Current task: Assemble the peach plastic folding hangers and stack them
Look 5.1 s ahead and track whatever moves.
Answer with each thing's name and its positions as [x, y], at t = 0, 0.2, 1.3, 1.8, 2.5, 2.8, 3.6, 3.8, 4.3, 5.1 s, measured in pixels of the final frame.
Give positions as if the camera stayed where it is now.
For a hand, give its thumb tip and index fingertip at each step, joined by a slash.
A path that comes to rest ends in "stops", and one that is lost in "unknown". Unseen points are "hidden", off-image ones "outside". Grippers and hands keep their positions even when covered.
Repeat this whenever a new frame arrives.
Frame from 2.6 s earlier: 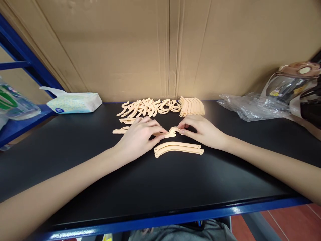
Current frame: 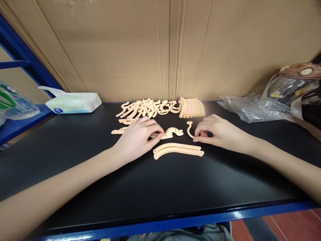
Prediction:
peach plastic hanger hook: [189, 133] [189, 132] [199, 105] [196, 112] [195, 113] [194, 114] [196, 116] [195, 115] [192, 118] [184, 108]
peach curved hanger arm: [178, 150] [178, 150] [178, 150] [179, 150] [185, 159] [191, 149] [152, 144] [165, 134] [157, 144] [156, 137]
left hand: [163, 134]/[163, 135] [163, 134]/[163, 136] [164, 133]/[164, 134] [172, 155]/[159, 153] [176, 156]/[168, 154] [178, 145]/[171, 145] [166, 124]/[162, 134] [170, 134]/[160, 143] [170, 148]/[164, 146] [162, 137]/[157, 142]
right hand: [193, 140]/[198, 140] [192, 140]/[199, 140] [199, 120]/[200, 125] [197, 125]/[201, 129] [195, 127]/[198, 131] [193, 127]/[193, 131] [193, 129]/[193, 130] [192, 129]/[190, 129] [193, 131]/[195, 131] [184, 121]/[181, 120]

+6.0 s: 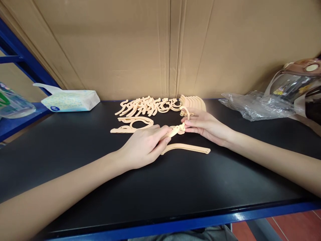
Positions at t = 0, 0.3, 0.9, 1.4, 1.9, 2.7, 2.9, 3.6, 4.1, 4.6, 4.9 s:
left hand: [169, 138]/[170, 138] [170, 138]/[171, 137] [169, 138]/[171, 138] [169, 138]/[172, 135] [172, 138]/[174, 133] [170, 137]/[173, 133] [169, 137]/[173, 133] [170, 138]/[171, 137] [170, 139]/[174, 135] [171, 139]/[171, 135] [171, 138]/[171, 135]

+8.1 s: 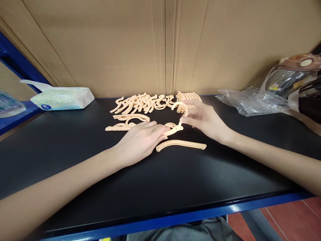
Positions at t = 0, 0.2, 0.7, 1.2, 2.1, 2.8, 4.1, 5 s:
peach plastic hanger hook: [185, 106] [184, 107] [184, 110] [184, 110] [184, 110] [176, 106] [164, 110] [168, 112]
peach curved hanger arm: [167, 133] [166, 133] [167, 133] [167, 133] [167, 134] [158, 136] [142, 144] [144, 149]
peach curved hanger arm: [181, 143] [181, 143] [181, 143] [181, 143] [181, 143] [181, 143] [181, 135] [182, 139]
left hand: [166, 135]/[167, 132] [166, 135]/[166, 134] [166, 134]/[167, 133] [167, 135]/[168, 131] [163, 134]/[167, 132] [160, 138]/[168, 129] [164, 123]/[170, 125] [169, 134]/[171, 134]
right hand: [181, 120]/[180, 105] [179, 120]/[179, 106] [180, 123]/[178, 109] [179, 123]/[179, 109] [178, 125]/[180, 110] [178, 124]/[176, 103] [176, 138]/[183, 140] [176, 142]/[185, 144]

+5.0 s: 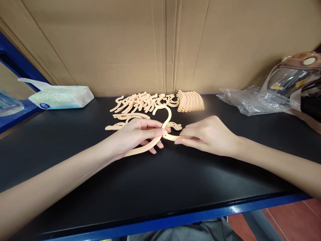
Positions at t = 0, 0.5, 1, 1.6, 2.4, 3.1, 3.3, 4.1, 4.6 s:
peach plastic hanger hook: [169, 110] [170, 113] [171, 117] [174, 121] [174, 115] [176, 117] [175, 116] [168, 110] [163, 103]
peach curved hanger arm: [183, 139] [183, 139] [183, 138] [183, 139] [184, 141] [185, 142] [186, 140] [181, 137] [181, 126]
left hand: [170, 133]/[172, 133] [169, 132]/[174, 132] [168, 135]/[174, 134] [170, 139]/[174, 142] [170, 136]/[174, 139] [170, 137]/[173, 142] [169, 136]/[172, 141] [171, 131]/[173, 135] [169, 126]/[168, 127]
right hand: [177, 141]/[186, 143] [176, 144]/[191, 141] [177, 143]/[189, 139] [175, 144]/[188, 139] [176, 148]/[192, 143] [179, 152]/[195, 143] [180, 150]/[194, 142] [177, 142]/[194, 148] [181, 128]/[196, 138]

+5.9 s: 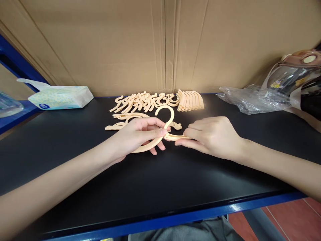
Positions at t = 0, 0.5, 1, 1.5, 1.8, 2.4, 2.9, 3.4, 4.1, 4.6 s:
peach plastic hanger hook: [171, 110] [172, 109] [175, 115] [176, 116] [177, 116] [178, 118] [177, 117] [175, 116] [182, 121] [184, 121]
peach curved hanger arm: [145, 148] [145, 147] [148, 147] [153, 142] [153, 142] [138, 139] [138, 139] [139, 139] [186, 141] [188, 135]
peach curved hanger arm: [183, 137] [183, 139] [183, 140] [183, 140] [183, 139] [186, 139] [182, 123] [181, 117] [184, 113] [185, 117]
left hand: [174, 133]/[171, 135] [171, 134]/[169, 137] [171, 134]/[173, 137] [173, 144]/[174, 134] [173, 145]/[174, 134] [174, 146]/[160, 145] [171, 141]/[151, 144] [171, 142]/[155, 146] [171, 143]/[170, 143] [170, 140]/[175, 130]
right hand: [178, 142]/[193, 139] [176, 143]/[196, 145] [175, 145]/[195, 147] [176, 143]/[195, 148] [176, 142]/[197, 148] [176, 144]/[196, 143] [189, 116]/[186, 113] [179, 135]/[171, 127] [193, 118]/[189, 115] [192, 117]/[191, 119]

